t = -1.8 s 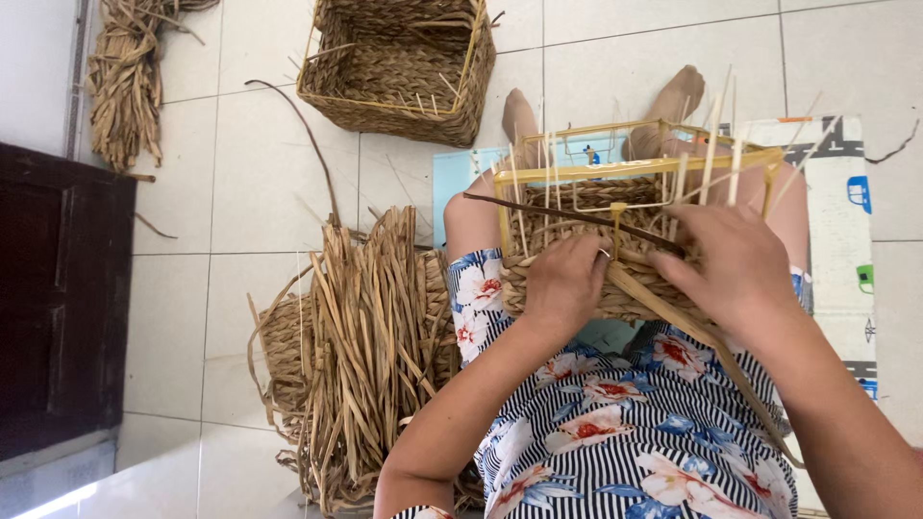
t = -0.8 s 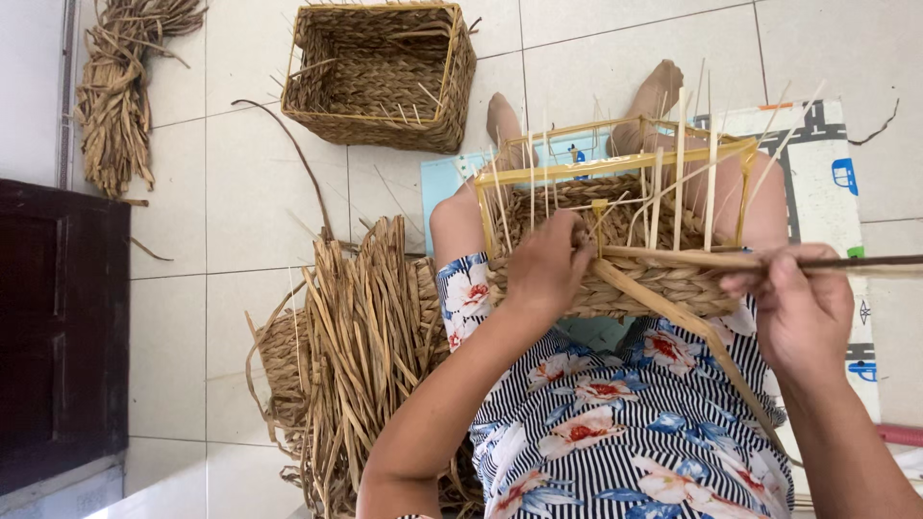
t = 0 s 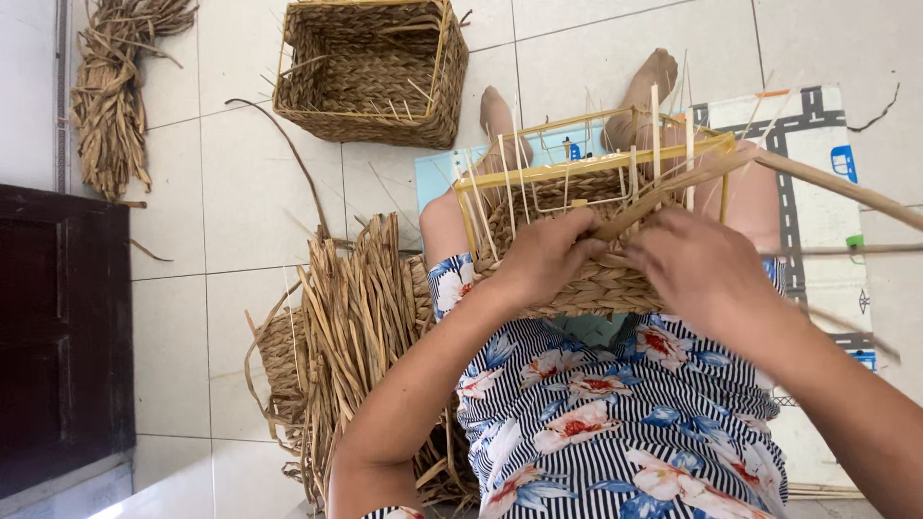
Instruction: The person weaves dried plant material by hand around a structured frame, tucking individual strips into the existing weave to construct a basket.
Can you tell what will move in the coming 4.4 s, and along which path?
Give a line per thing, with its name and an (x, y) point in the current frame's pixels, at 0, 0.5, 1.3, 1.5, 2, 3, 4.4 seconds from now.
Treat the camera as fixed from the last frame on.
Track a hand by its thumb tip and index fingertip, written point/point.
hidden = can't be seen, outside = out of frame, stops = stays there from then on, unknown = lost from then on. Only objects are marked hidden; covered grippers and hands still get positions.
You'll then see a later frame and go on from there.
partly woven basket on yellow frame: (598, 228) (600, 220) (590, 226) (587, 226) (591, 223) (585, 227) (571, 232)
left hand: (604, 247)/(600, 239) (613, 241)/(608, 237) (628, 243)/(623, 240) (634, 264)/(636, 251) (618, 271)/(626, 260) (617, 258)/(622, 246) (631, 253)/(622, 259)
right hand: (631, 256)/(638, 249) (632, 272)/(622, 252) (648, 312)/(667, 287) (689, 273)/(682, 253) (625, 246)/(634, 259) (632, 287)/(632, 273) (652, 269)/(646, 250)

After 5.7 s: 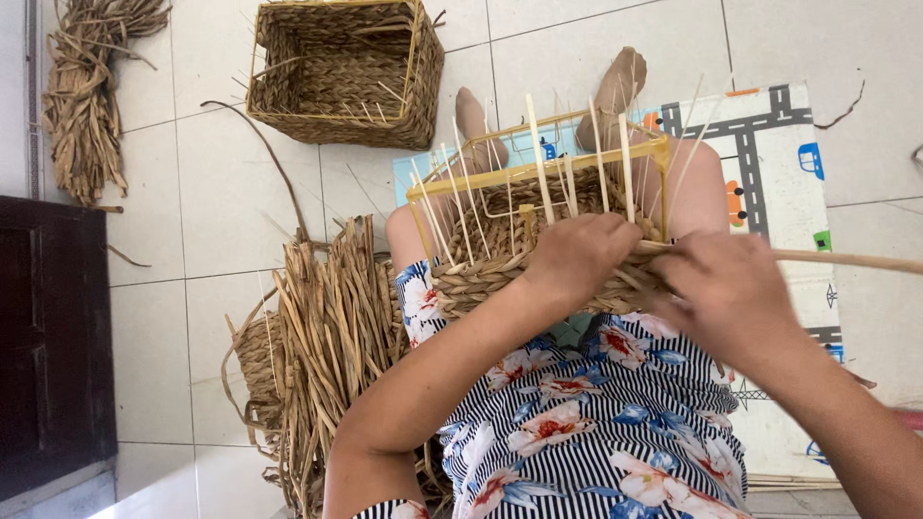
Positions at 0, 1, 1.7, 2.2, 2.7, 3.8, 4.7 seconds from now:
partly woven basket on yellow frame: (545, 228) (533, 238) (559, 231) (576, 225) (590, 221) (479, 267) (551, 228)
long pale dried plant strip: hidden hidden hidden hidden (315, 314) (496, 297) (723, 256)
left hand: (629, 240)/(638, 222) (631, 242)/(631, 230) (576, 239)/(569, 225) (354, 346)/(330, 341) (333, 330)/(338, 327) (493, 335)/(495, 324) (574, 251)/(572, 237)
right hand: (643, 300)/(662, 277) (668, 265)/(661, 256) (703, 232)/(701, 239) unknown

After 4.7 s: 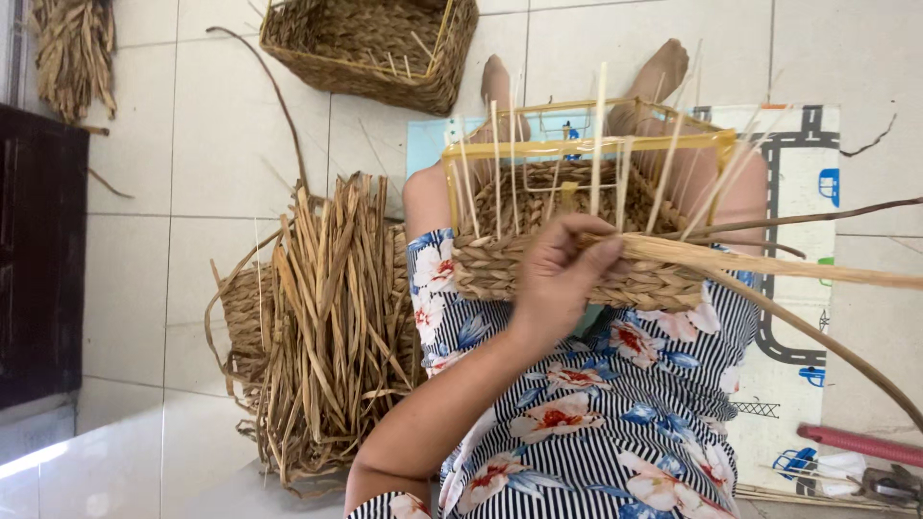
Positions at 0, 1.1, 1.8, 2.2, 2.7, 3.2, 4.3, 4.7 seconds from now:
partly woven basket on yellow frame: (588, 216) (585, 218) (577, 218) (576, 221) (580, 220) (574, 222) (549, 224) (609, 253)
long pale dried plant strip: (764, 265) (715, 283) (739, 265) (744, 273) (749, 279) (751, 275) (756, 229) (735, 363)
left hand: (612, 242)/(611, 228) (683, 231)/(671, 222) (692, 242)/(689, 227) (684, 235)/(680, 231) (694, 241)/(683, 243) (681, 231)/(670, 224) (663, 236)/(657, 228) (542, 372)/(547, 348)
right hand: (805, 298)/(818, 263) (718, 263)/(716, 241) (736, 216)/(733, 214) (718, 196)/(709, 186) (751, 210)/(759, 193) (912, 194)/(856, 209) (822, 237)/(803, 211) (827, 189)/(799, 185)

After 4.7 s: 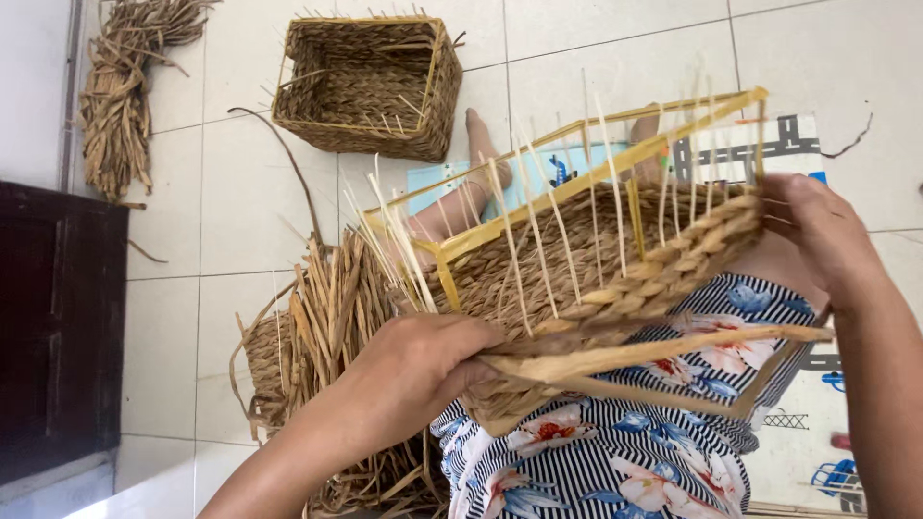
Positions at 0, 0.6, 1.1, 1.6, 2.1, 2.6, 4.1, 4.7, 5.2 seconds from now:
partly woven basket on yellow frame: (577, 259) (612, 257) (612, 232) (624, 222) stops
long pale dried plant strip: (671, 347) (629, 346) hidden hidden hidden hidden hidden hidden hidden
left hand: (500, 370)/(503, 348) (465, 344)/(476, 330) (439, 278)/(446, 259) (455, 259)/(452, 249) (469, 255)/(468, 248) (472, 244)/(468, 246) (495, 247)/(491, 246) (499, 250)/(503, 240) (505, 257)/(502, 255)
right hand: (785, 183)/(762, 181) (816, 208)/(819, 218) (792, 211)/(791, 218) (494, 270)/(487, 266) (510, 280)/(491, 290) (517, 266)/(518, 254) (550, 248)/(553, 230) (561, 273)/(565, 261) (522, 250)/(514, 225)

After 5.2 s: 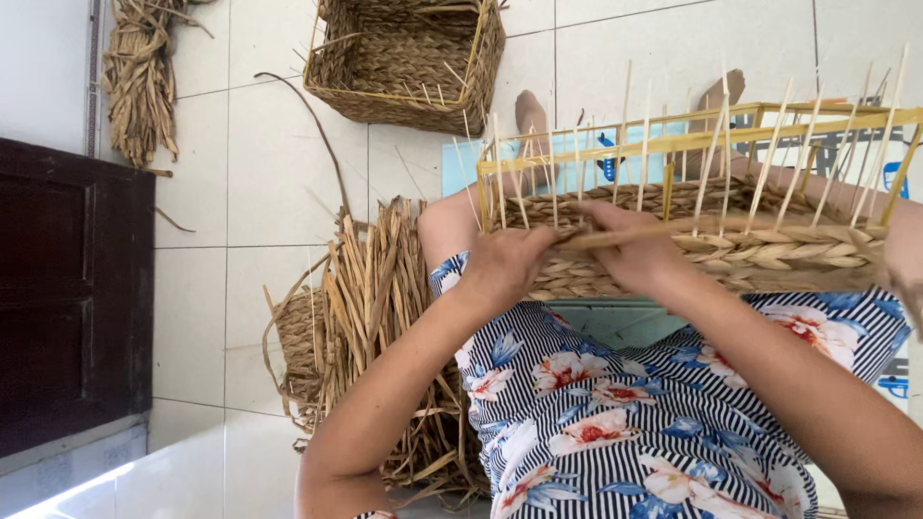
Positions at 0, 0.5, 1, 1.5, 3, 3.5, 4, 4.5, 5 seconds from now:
left hand: (552, 248)/(548, 246) (557, 240)/(554, 235) (563, 223)/(563, 215) (580, 236)/(570, 228) (610, 252)/(606, 236) (596, 240)/(598, 229) (597, 238)/(603, 234) (619, 226)/(622, 217) (622, 239)/(622, 233)
right hand: (571, 242)/(563, 214) (607, 261)/(592, 250) (592, 256)/(602, 244) (595, 248)/(598, 235) (660, 232)/(666, 223) (620, 224)/(614, 214) (657, 241)/(655, 218) (645, 281)/(650, 248) (646, 234)/(643, 227)

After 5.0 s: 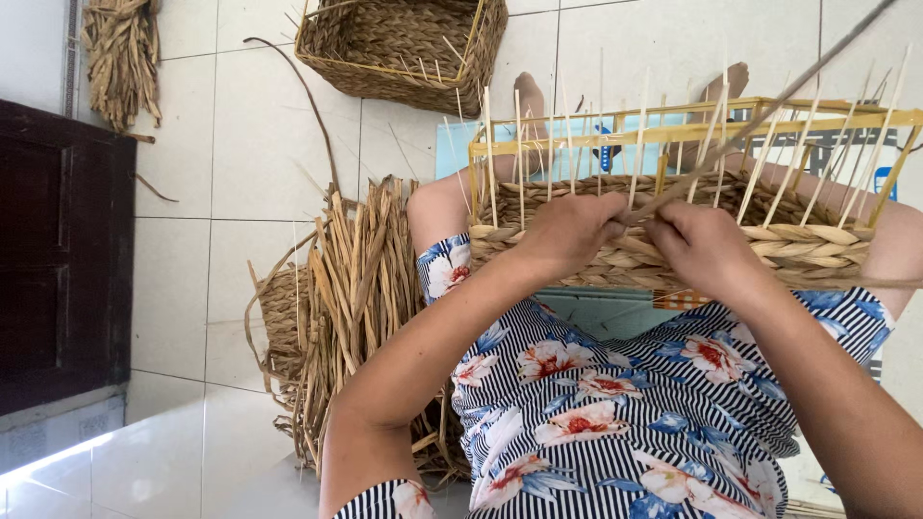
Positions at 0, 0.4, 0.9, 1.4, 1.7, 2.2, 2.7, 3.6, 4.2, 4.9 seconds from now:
partly woven basket on yellow frame: (681, 205) (674, 206) (655, 211) (631, 199) (627, 208) (629, 219) (653, 220) (669, 206) stops
broad flat dried plant strip: hidden hidden hidden hidden (323, 278) (171, 293) (682, 230) (815, 253) (805, 228) (837, 231)
left hand: (620, 231)/(621, 224) (621, 229)/(613, 205) (615, 226)/(609, 224) (345, 251)/(349, 247) (355, 290)/(358, 292) (211, 256)/(242, 234) (531, 214)/(536, 191) (619, 232)/(619, 221) (603, 227)/(606, 220) (633, 219)/(620, 224)
right hand: (645, 226)/(642, 219) (644, 269)/(636, 234) (667, 255)/(674, 249) (703, 236)/(717, 233) (678, 254)/(691, 243) (632, 281)/(623, 262) (846, 235)/(820, 235) (663, 248)/(663, 236) (618, 238)/(624, 224) (676, 209)/(685, 202)

